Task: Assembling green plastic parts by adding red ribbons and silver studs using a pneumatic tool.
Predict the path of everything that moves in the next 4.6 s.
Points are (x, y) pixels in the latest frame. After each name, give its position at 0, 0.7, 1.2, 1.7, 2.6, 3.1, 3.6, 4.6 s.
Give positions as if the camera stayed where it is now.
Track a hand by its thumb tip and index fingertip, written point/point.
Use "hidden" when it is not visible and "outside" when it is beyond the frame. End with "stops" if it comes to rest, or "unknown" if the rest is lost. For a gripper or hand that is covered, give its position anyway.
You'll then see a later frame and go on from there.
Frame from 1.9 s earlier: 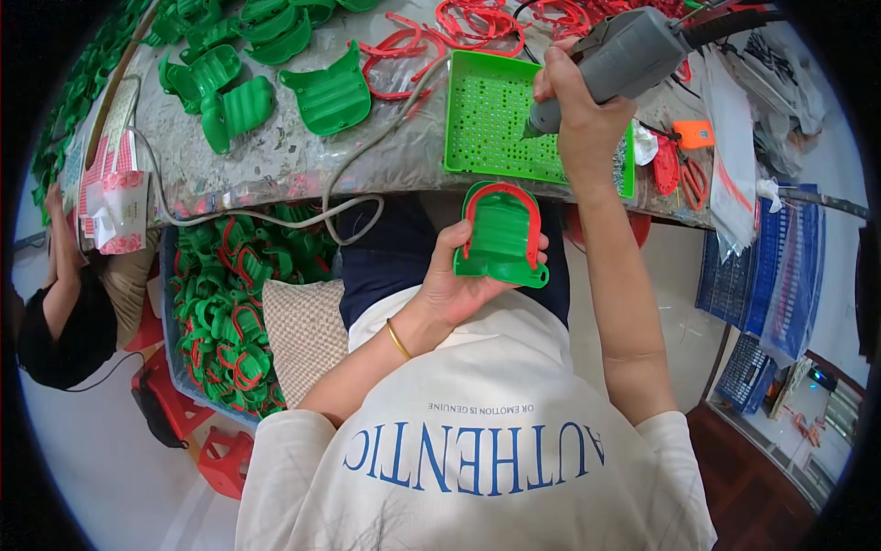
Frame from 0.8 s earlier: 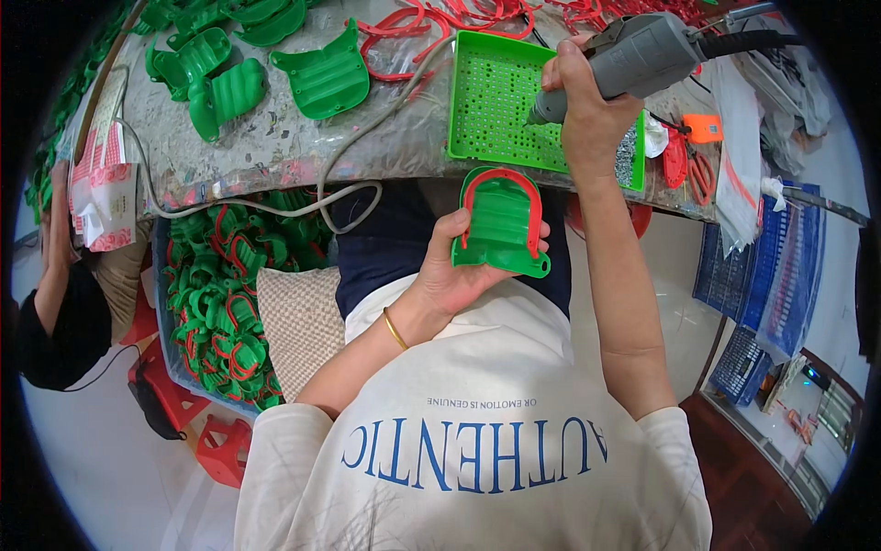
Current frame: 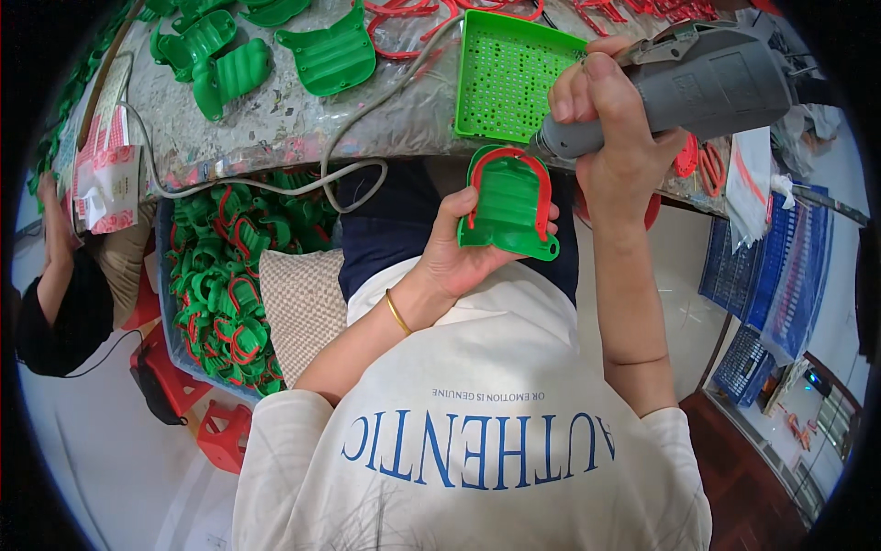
grey electric screwdriver: (688, 91) (678, 91) (674, 96) (668, 108) (652, 50) (639, 55) (702, 98) (686, 199)
left hand: (469, 182)/(534, 181) (467, 185)/(534, 181) (467, 186)/(534, 182) (470, 189)/(537, 183) (470, 184)/(534, 188) (464, 181)/(529, 182) (459, 176)/(524, 176) (451, 180)/(512, 168)
right hand: (599, 62)/(591, 44) (589, 62)/(585, 46) (596, 64)/(592, 47) (587, 73)/(588, 62) (581, 25)/(591, 22) (585, 40)/(594, 33) (708, 91)/(688, 39) (618, 164)/(615, 143)

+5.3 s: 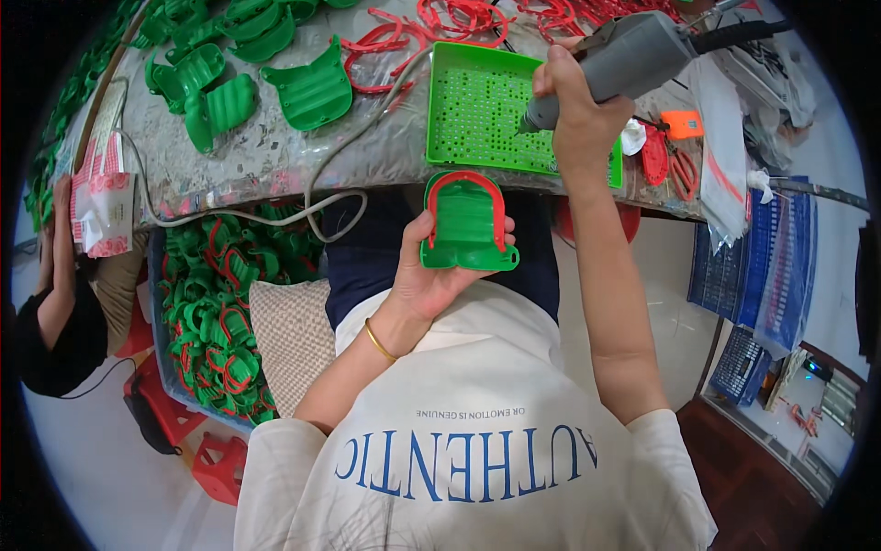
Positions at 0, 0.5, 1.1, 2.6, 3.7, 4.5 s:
grey electric screwdriver: (622, 62) (602, 66) (572, 139) (669, 53) hidden hidden
green plastic shell with red trim: (466, 220) (464, 220) (470, 225) (221, 312) hidden hidden
green plastic shell: (311, 92) (311, 92) (311, 92) (311, 92) (336, 102) (263, 116)
right hand: (551, 51)/(556, 44) (539, 54)/(541, 54) (500, 119)/(494, 96) (716, 37)/(684, 13) (521, 115)/(523, 104) (394, 19)/outside

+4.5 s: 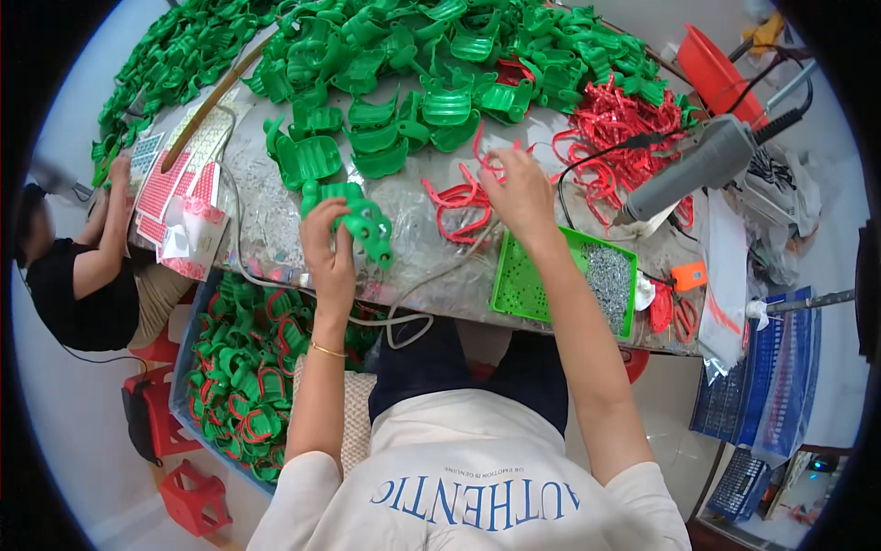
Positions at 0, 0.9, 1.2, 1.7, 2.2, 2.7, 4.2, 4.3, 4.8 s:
green plastic shell: (368, 230) (373, 247) (376, 258) (386, 258) (383, 247) (382, 252) (475, 311) (488, 313) (506, 315)
red U-shaped plastic strip: hidden hidden hidden hidden hidden hidden (504, 257) (501, 277) (498, 273)
bunch of red plastic strips: (512, 72) (512, 72) (512, 72) (502, 89) (456, 145) (454, 167) stops
left hand: (351, 222)/(349, 211) (341, 231)/(341, 229) (344, 239)/(346, 229) (349, 240)/(354, 234) (345, 230)/(350, 226) (352, 231)/(353, 226) (447, 302)/(468, 297) (459, 303)/(479, 298) (474, 303)/(496, 286)
right hand: (481, 175)/(493, 153) (469, 66)/(478, 59) (508, 57)/(516, 46) (516, 72)/(513, 61) (469, 125)/(463, 116) (491, 153)/(492, 123) (537, 269)/(531, 256) (529, 283)/(525, 271) (514, 281)/(519, 270)

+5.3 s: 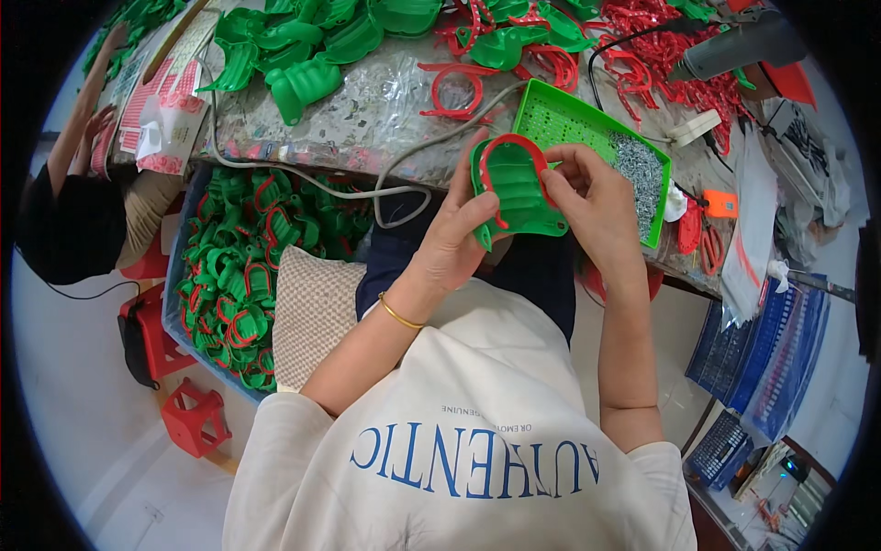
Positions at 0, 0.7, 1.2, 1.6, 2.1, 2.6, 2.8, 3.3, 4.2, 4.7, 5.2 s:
grey electric screwdriver: (741, 47) (741, 47) (741, 47) (741, 47) (741, 47) (741, 47) (741, 47) (741, 47) (754, 129) (666, 136) (663, 143)
green plastic shell: (518, 190) (511, 192) (515, 195) (520, 200) (518, 204) (513, 217) (513, 212) (507, 224) (530, 246) stops
red U-shaped plastic strip: (512, 139) (517, 147) (525, 153) (519, 158) (520, 163) (517, 165) (519, 161) (516, 178) (541, 203) stops
left hand: (491, 189)/(487, 140) (499, 211)/(485, 141) (507, 221)/(489, 142) (522, 231)/(497, 146) (521, 234)/(499, 152) (475, 199)/(519, 174) (470, 189)/(528, 186) (476, 211)/(536, 208) (507, 223)/(556, 230) unknown
right hand: (548, 175)/(548, 164) (545, 182)/(543, 173) (545, 187)/(545, 181) (543, 188)/(544, 184) (546, 195)/(548, 186) (551, 220)/(543, 169) (550, 217)/(544, 170) (590, 200)/(594, 167) (730, 93)/(718, 78) (612, 111)/(620, 105) (612, 114)/(619, 109)

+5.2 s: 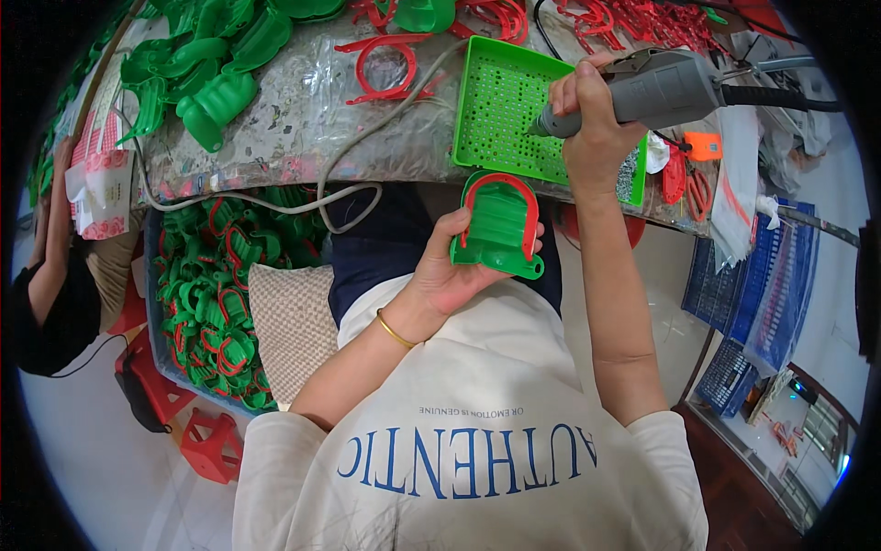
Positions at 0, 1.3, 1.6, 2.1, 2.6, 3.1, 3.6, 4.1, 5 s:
grey electric screwdriver: (644, 96) (671, 143) (670, 165) (677, 128) (641, 116) (639, 116) (675, 136) (687, 219) (718, 221)
right hand: (576, 66)/(584, 58) (604, 111)/(596, 94) (653, 148)/(619, 111) (617, 94)/(615, 75) (575, 89)/(579, 79) (576, 88)/(579, 82) (620, 96)/(618, 85) (623, 192)/(613, 173) (648, 184)/(643, 155)

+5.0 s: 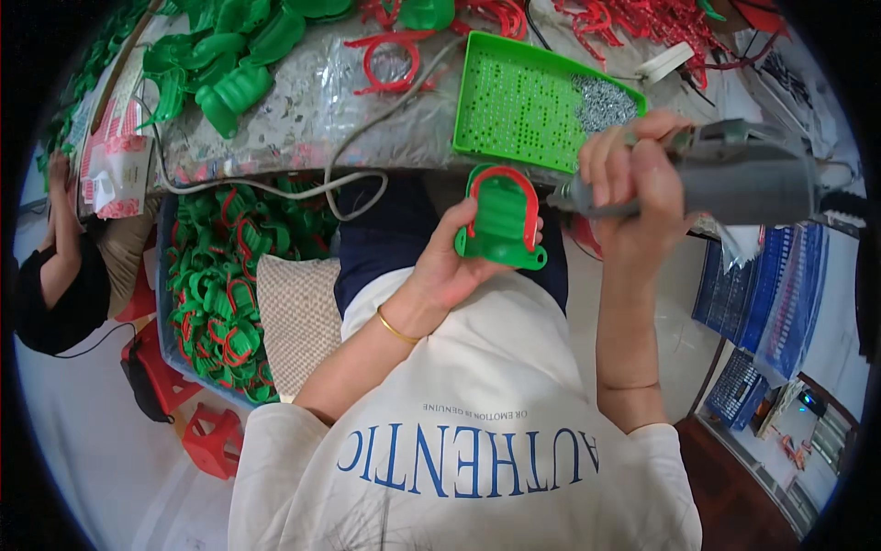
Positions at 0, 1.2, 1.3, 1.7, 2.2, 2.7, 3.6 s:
grey electric screwdriver: (709, 182) (646, 83) (667, 92) (651, 137) (627, 137) (622, 165) (715, 76)
green plastic shell: (501, 219) (491, 210) (492, 209) (492, 213) (494, 219) (490, 219) (231, 256)
red U-shaped plastic strip: (505, 171) (495, 162) (495, 160) (489, 160) (489, 162) (485, 161) (211, 245)
left hand: (467, 195)/(519, 195) (457, 183)/(515, 186) (456, 181)/(516, 182) (454, 179)/(507, 173) (459, 184)/(509, 177) (461, 185)/(505, 173) (215, 270)/(225, 257)
right hand: (634, 149)/(628, 121) (574, 65)/(580, 57) (602, 64)/(598, 54) (555, 119)/(536, 101) (529, 126)/(516, 111) (523, 149)/(512, 143) (750, 34)/(728, 34)

